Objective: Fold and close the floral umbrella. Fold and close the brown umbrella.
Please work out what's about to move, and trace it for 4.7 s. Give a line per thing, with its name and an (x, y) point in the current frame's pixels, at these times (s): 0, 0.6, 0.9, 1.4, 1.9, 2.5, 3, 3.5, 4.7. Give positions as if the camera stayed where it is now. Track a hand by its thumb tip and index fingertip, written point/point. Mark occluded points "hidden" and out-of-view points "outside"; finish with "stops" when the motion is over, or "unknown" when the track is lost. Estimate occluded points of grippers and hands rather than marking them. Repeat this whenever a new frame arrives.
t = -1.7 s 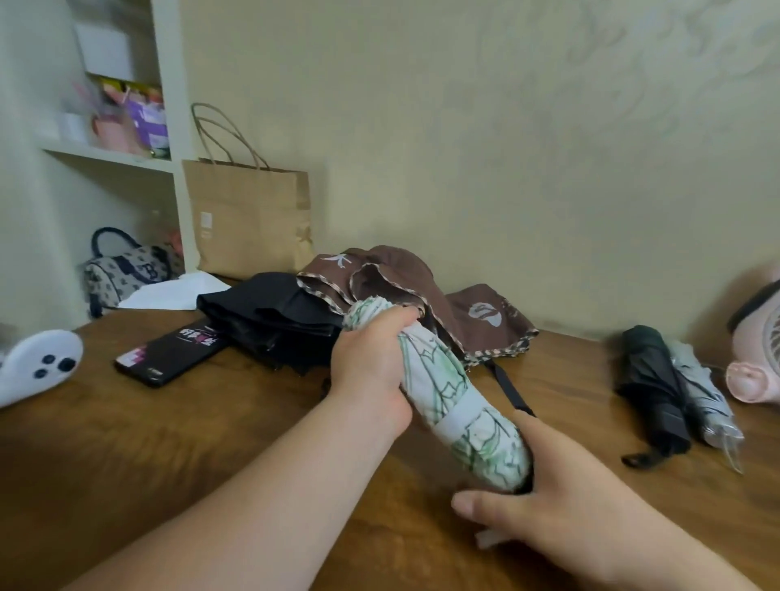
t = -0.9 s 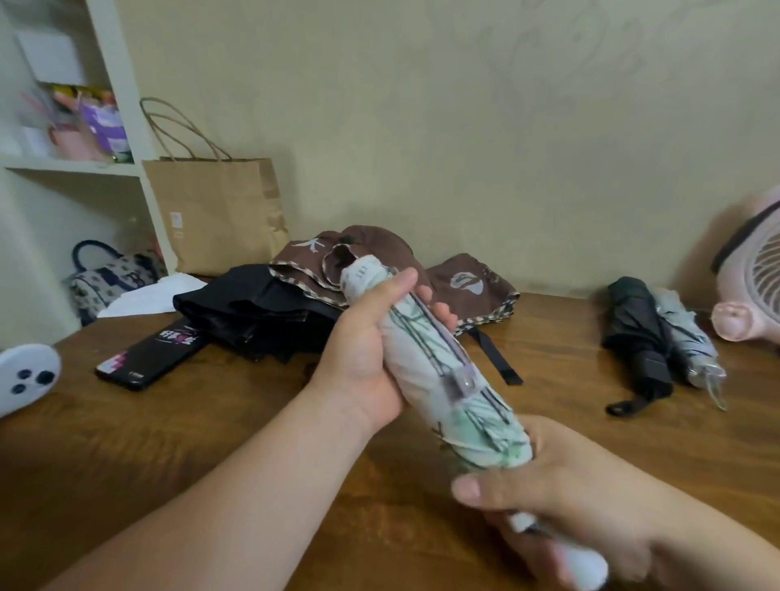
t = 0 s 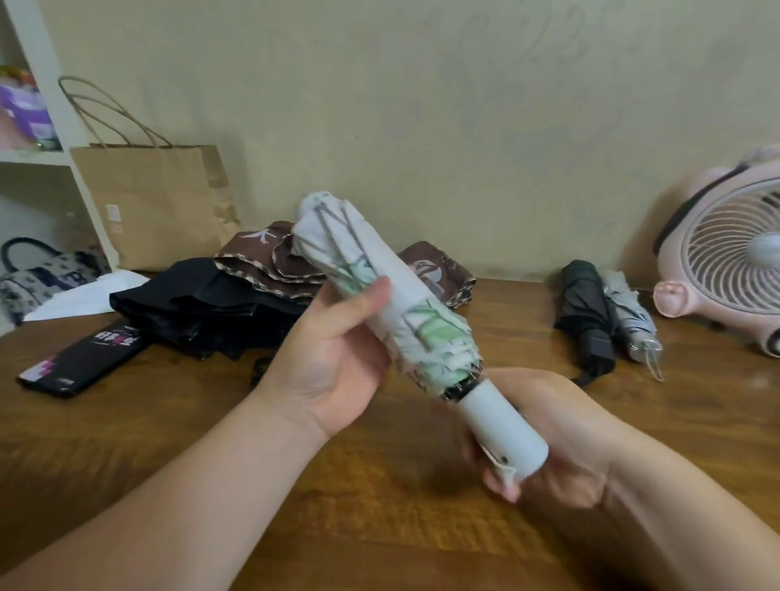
white and green floral umbrella: (414, 327) (400, 304) (554, 289) (552, 282) stops
brown umbrella with plaid trim: (292, 266) (292, 266) (292, 266) (292, 266) (319, 257) (318, 259) (331, 242) (397, 254) (498, 274)
left hand: (394, 283)/(401, 258) (423, 296)/(445, 294) (496, 402)/(492, 384) (481, 412)/(478, 422) (396, 354)/(373, 340) (377, 361)/(409, 357) (342, 314)/(362, 323) (343, 300)/(346, 292) (397, 320)/(415, 315)
right hand: (452, 397)/(432, 420) (429, 386)/(440, 406) (515, 320)/(522, 352) (489, 365)/(474, 339) (422, 366)/(405, 362) (402, 329)/(414, 334) (401, 292)/(412, 301) (489, 338)/(509, 359) (594, 328)/(604, 290)

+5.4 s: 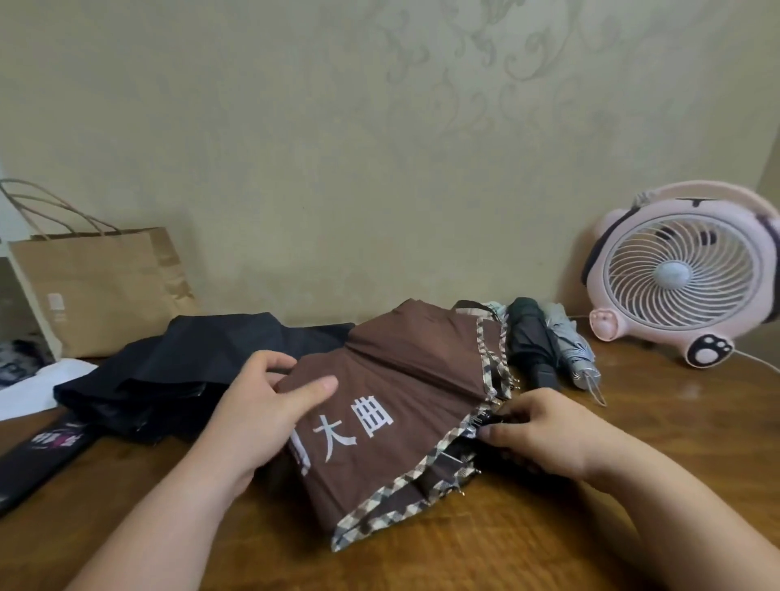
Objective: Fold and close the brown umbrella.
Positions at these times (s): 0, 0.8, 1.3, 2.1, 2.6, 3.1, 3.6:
brown umbrella with plaid trim: (402, 408) (393, 406) (395, 414) (406, 420) (434, 437) (406, 459) (411, 459)
left hand: (340, 376)/(302, 363) (331, 344)/(372, 364) (301, 341)/(330, 311) (390, 305)/(372, 299) (298, 433)/(390, 377) (326, 364)/(327, 383) (347, 371)/(355, 392)
right hand: (476, 428)/(498, 441) (477, 443)/(496, 437) (494, 445)/(487, 428) (512, 458)/(496, 449) (536, 458)/(526, 453) (521, 484)/(527, 478) (511, 476)/(509, 464)

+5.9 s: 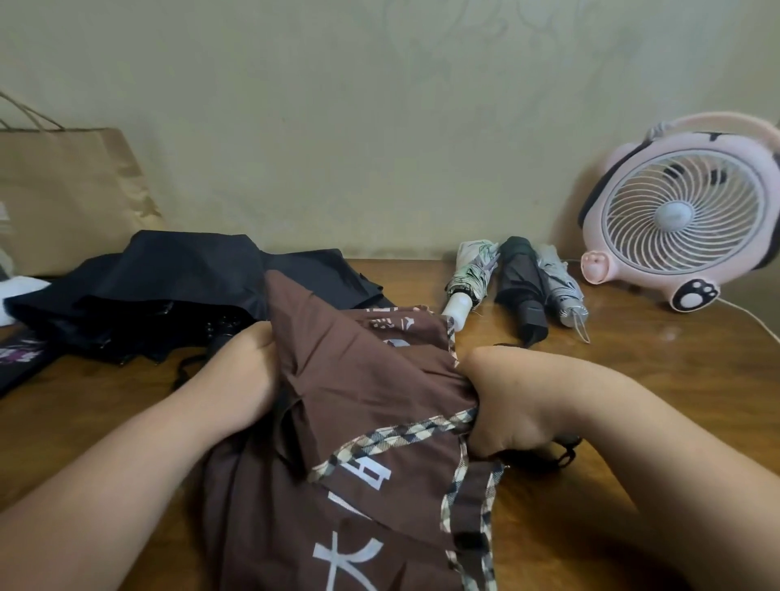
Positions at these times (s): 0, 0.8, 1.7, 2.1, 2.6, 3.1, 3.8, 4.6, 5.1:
brown umbrella with plaid trim: hidden (355, 391) (382, 304) (380, 325) (377, 316) (443, 294) (409, 340) (419, 361) (398, 371)

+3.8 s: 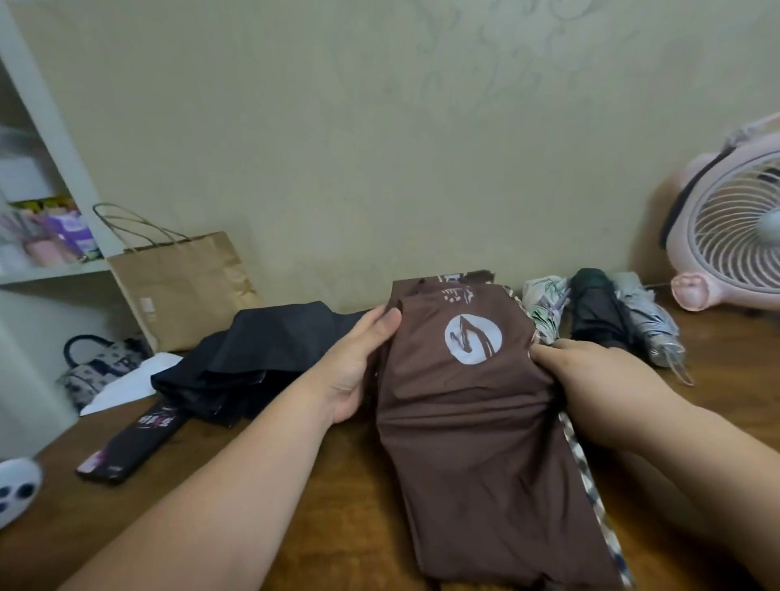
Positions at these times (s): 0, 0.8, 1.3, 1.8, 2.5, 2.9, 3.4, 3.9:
brown umbrella with plaid trim: (473, 396) (485, 418) (460, 434) (475, 428) (471, 439) (466, 439) (472, 451) (475, 455)
left hand: (420, 319)/(409, 304) (472, 462)/(474, 388) (461, 483)/(471, 420) (462, 487)/(469, 415) (450, 573)/(470, 491) (445, 575)/(454, 513) (429, 491)/(385, 474) (426, 535)/(422, 508)
right hand: (563, 386)/(530, 365) (559, 408)/(582, 374) (516, 540)/(465, 480) unknown

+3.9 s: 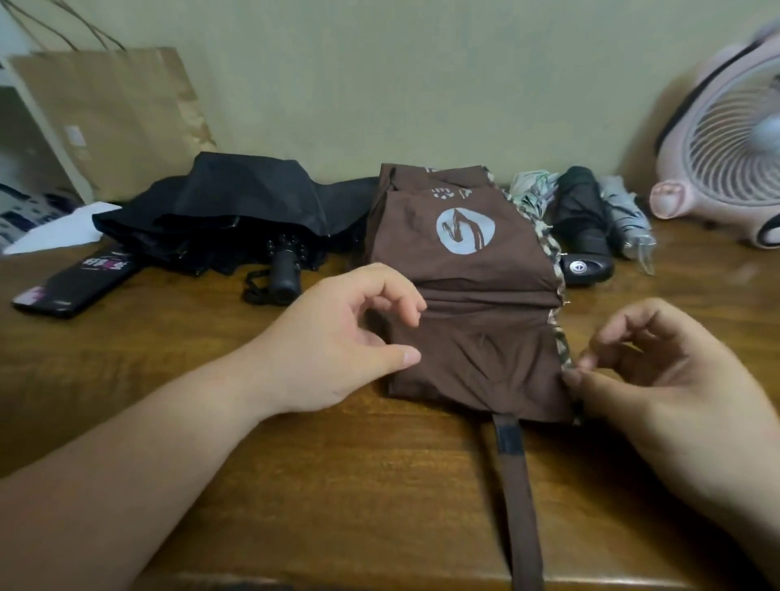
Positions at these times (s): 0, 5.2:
brown umbrella with plaid trim: (473, 292) (461, 275)
left hand: (417, 360)/(420, 331) (452, 341)/(449, 360)
right hand: (561, 383)/(596, 353) (518, 330)/(511, 292)

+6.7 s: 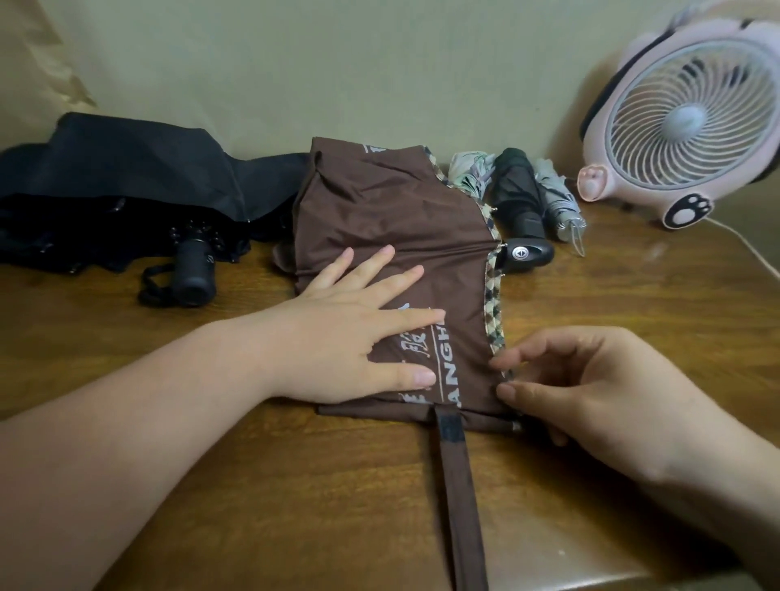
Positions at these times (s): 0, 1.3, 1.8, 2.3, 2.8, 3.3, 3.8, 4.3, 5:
brown umbrella with plaid trim: (402, 262) (400, 261) (405, 252) (402, 251) (402, 259) (394, 241) (400, 261) (414, 266) (410, 274)
left hand: (433, 373)/(450, 307) (363, 358)/(333, 353) unknown
right hand: (496, 390)/(496, 374) (406, 370)/(378, 281) (410, 355)/(389, 277) (435, 302)/(420, 268) (422, 146)/(441, 128) (468, 185)/(463, 123) (459, 338)/(456, 310) (472, 332)/(469, 298) (475, 351)/(470, 324)

